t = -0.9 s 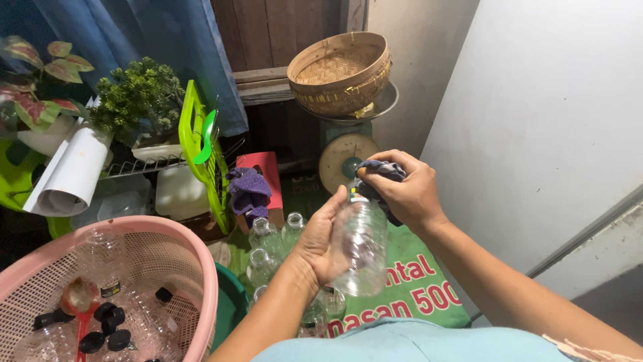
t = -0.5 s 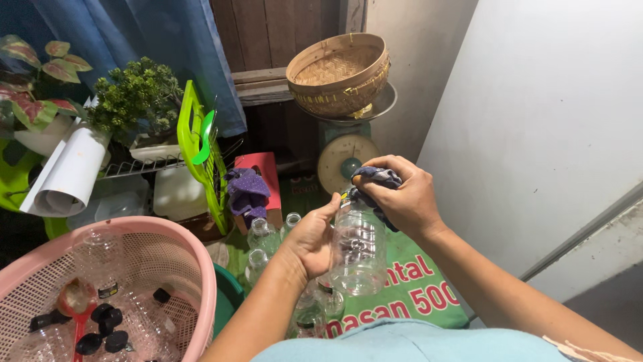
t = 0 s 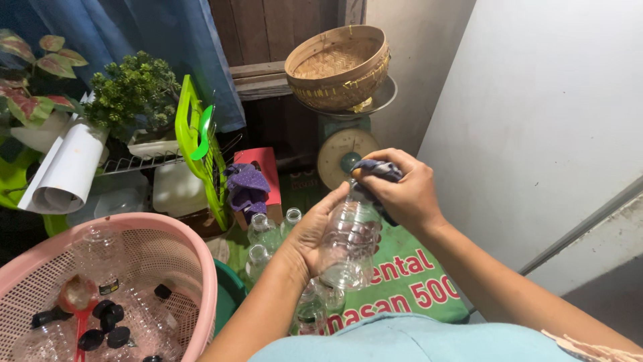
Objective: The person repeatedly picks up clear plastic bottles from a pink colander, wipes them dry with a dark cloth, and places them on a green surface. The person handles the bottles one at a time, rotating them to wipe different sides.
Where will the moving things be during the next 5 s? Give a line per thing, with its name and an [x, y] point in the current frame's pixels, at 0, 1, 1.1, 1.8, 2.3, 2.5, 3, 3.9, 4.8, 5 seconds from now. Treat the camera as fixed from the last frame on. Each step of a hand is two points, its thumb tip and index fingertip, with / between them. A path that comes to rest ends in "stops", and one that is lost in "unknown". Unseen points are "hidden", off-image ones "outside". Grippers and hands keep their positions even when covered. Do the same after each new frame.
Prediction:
clear plastic bottle: [351, 238] [355, 230] [345, 233] [346, 230] [350, 237] [336, 230] [352, 239] [353, 235] [335, 199] [332, 199]
dark patterned cloth: [379, 177] [379, 172] [365, 191] [369, 177] [367, 190] [352, 229] [373, 173] [374, 176] [354, 242] [364, 231]
left hand: [345, 183]/[369, 208] [337, 185]/[364, 199] [333, 182]/[359, 194] [340, 173]/[365, 184] [331, 186]/[361, 197] [321, 178]/[357, 199] [335, 179]/[368, 200] [334, 180]/[367, 204] [304, 185]/[341, 180] [305, 183]/[339, 177]
right hand: [359, 173]/[365, 161] [362, 171]/[367, 158] [350, 196]/[353, 177] [354, 177]/[356, 162] [352, 193]/[353, 177] [337, 241]/[337, 216] [354, 172]/[358, 161] [357, 175]/[359, 164] [345, 249]/[339, 224] [352, 230]/[350, 210]

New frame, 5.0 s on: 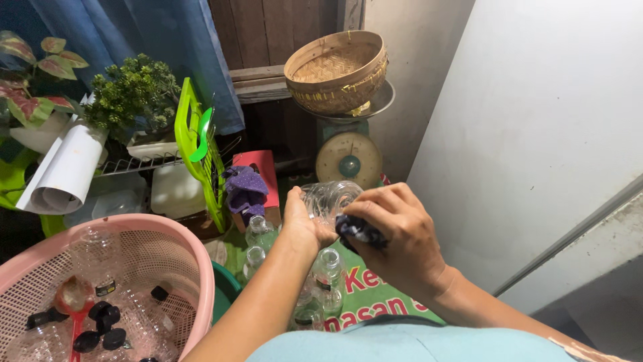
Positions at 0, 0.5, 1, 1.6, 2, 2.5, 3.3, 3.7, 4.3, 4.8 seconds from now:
clear plastic bottle: [329, 201] [328, 205] [357, 235] [348, 240] [361, 249] [356, 235] [358, 230] [358, 229] [352, 216] [357, 197]
dark patterned cloth: [360, 232] [362, 235] [381, 192] [370, 195] [389, 177] [395, 173] [393, 169] [404, 169] [404, 189] [412, 175]
left hand: [301, 185]/[336, 179] [296, 183]/[334, 183] [337, 176]/[368, 201] [330, 176]/[359, 199] [371, 194]/[366, 205] [349, 175]/[376, 195] [380, 196]/[362, 197] [339, 173]/[384, 191] [370, 227]/[361, 180] [355, 216]/[329, 181]
right hand: [348, 232]/[346, 212] [350, 241]/[348, 216] [370, 189]/[365, 178] [357, 196]/[358, 185] [372, 175]/[370, 169] [384, 160]/[382, 154] [373, 163]/[376, 155] [394, 150]/[387, 145] [385, 194]/[384, 179] [395, 174]/[397, 163]

